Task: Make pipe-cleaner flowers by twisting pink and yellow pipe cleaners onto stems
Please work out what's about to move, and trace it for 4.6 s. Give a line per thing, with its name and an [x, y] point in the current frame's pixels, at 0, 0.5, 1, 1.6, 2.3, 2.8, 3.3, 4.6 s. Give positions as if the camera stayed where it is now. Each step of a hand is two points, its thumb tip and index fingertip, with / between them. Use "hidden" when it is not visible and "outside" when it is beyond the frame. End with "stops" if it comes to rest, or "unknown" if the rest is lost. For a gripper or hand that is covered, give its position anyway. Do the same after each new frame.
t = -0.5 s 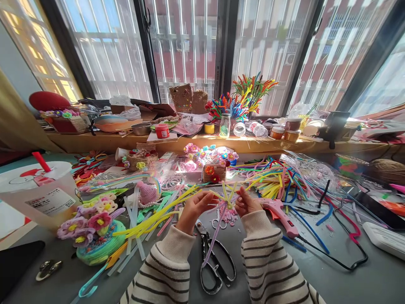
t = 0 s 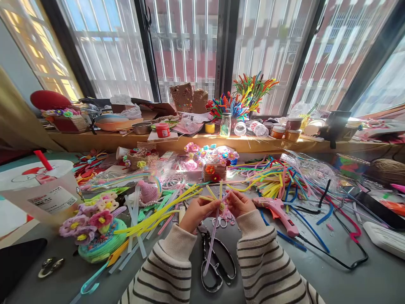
right hand: [231, 193]/[227, 191] [227, 194]/[226, 195] [223, 197]/[221, 192] [224, 200]/[218, 199] [224, 197]/[223, 200] [222, 199]/[224, 206] [226, 199]/[223, 195] [228, 199]/[226, 198]

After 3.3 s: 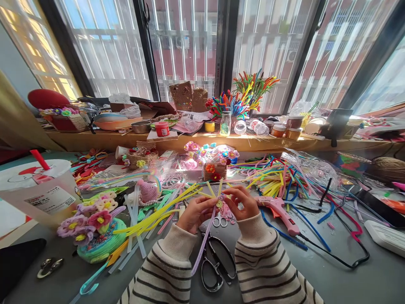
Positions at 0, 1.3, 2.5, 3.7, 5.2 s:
right hand: [227, 198]/[223, 194] [229, 198]/[226, 197] [225, 201]/[218, 201] [223, 198]/[224, 202] [227, 192]/[228, 197]

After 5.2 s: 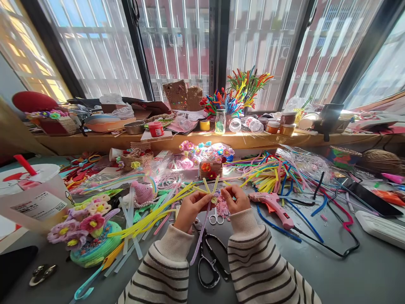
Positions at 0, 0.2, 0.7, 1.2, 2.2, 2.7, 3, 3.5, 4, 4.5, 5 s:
right hand: [222, 189]/[223, 195] [222, 191]/[221, 198] [218, 196]/[220, 206] [216, 193]/[216, 202] [215, 199]/[211, 199] [214, 200]/[213, 202] [215, 198]/[216, 203] [213, 198]/[219, 205] [215, 197]/[216, 204] [215, 196]/[215, 204] [218, 193]/[218, 202]

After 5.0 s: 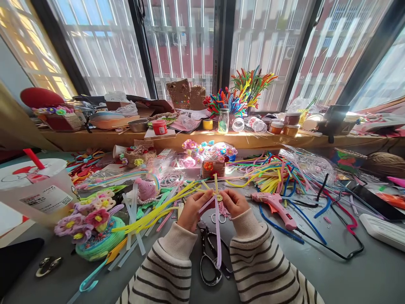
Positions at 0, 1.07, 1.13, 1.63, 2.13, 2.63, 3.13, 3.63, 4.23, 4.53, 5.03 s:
pink and yellow twisted pipe cleaners: [216, 197] [214, 193] [214, 193] [216, 194] [217, 199] [217, 196] [218, 200] [213, 204] [213, 207] [212, 202] [209, 195]
left hand: [212, 191]/[215, 195] [215, 196]/[215, 196] [215, 196]/[215, 196] [218, 197]/[219, 198] [222, 204]/[218, 208] [217, 197]/[216, 196] [219, 198]/[217, 200] [216, 205]/[213, 205] [217, 211]/[210, 202] [215, 202]/[210, 198] [208, 192]/[206, 193]
right hand: [220, 192]/[220, 201] [217, 193]/[217, 201] [216, 194]/[217, 201] [218, 192]/[222, 199] [218, 196]/[221, 206] [219, 194]/[222, 203] [223, 193]/[222, 194] [218, 200]/[219, 202] [219, 196]/[219, 202] [220, 195]/[220, 198] [227, 187]/[222, 190]

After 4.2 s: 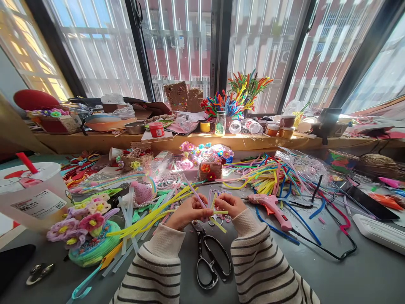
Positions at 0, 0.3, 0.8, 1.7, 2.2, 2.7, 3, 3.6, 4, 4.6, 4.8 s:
pink and yellow twisted pipe cleaners: [210, 209] [209, 205] [206, 197] [207, 198] [208, 197] [207, 197] [207, 197] [210, 202] [211, 203] [208, 198] [209, 199]
left hand: [214, 213]/[207, 205] [212, 205]/[207, 201] [205, 195]/[203, 195] [206, 198]/[206, 193] [208, 198]/[202, 191] [207, 197]/[201, 192] [207, 196]/[200, 192] [209, 198]/[204, 194] [214, 204]/[208, 197] [207, 196]/[201, 192] [208, 198]/[202, 193]
right hand: [216, 199]/[216, 204] [217, 197]/[217, 200] [224, 189]/[219, 192] [219, 194]/[216, 194] [217, 195]/[217, 194] [213, 201]/[212, 201] [221, 193]/[215, 200] [216, 198]/[216, 198] [221, 196]/[219, 197] [212, 200]/[212, 200] [217, 196]/[217, 196]

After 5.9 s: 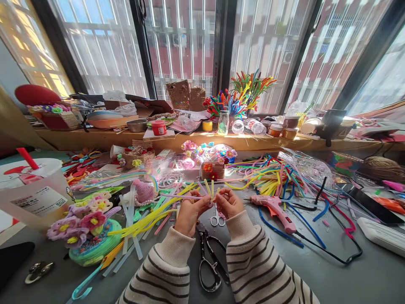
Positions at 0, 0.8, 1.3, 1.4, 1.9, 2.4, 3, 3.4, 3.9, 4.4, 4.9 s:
right hand: [218, 195]/[220, 194] [218, 197]/[216, 191] [218, 199]/[212, 194] [219, 199]/[215, 191] [219, 199]/[214, 198] [216, 200]/[211, 198] [219, 193]/[219, 199] [216, 197]/[218, 201] [215, 198]/[217, 202] [214, 197]/[217, 206] [216, 200]/[212, 199]

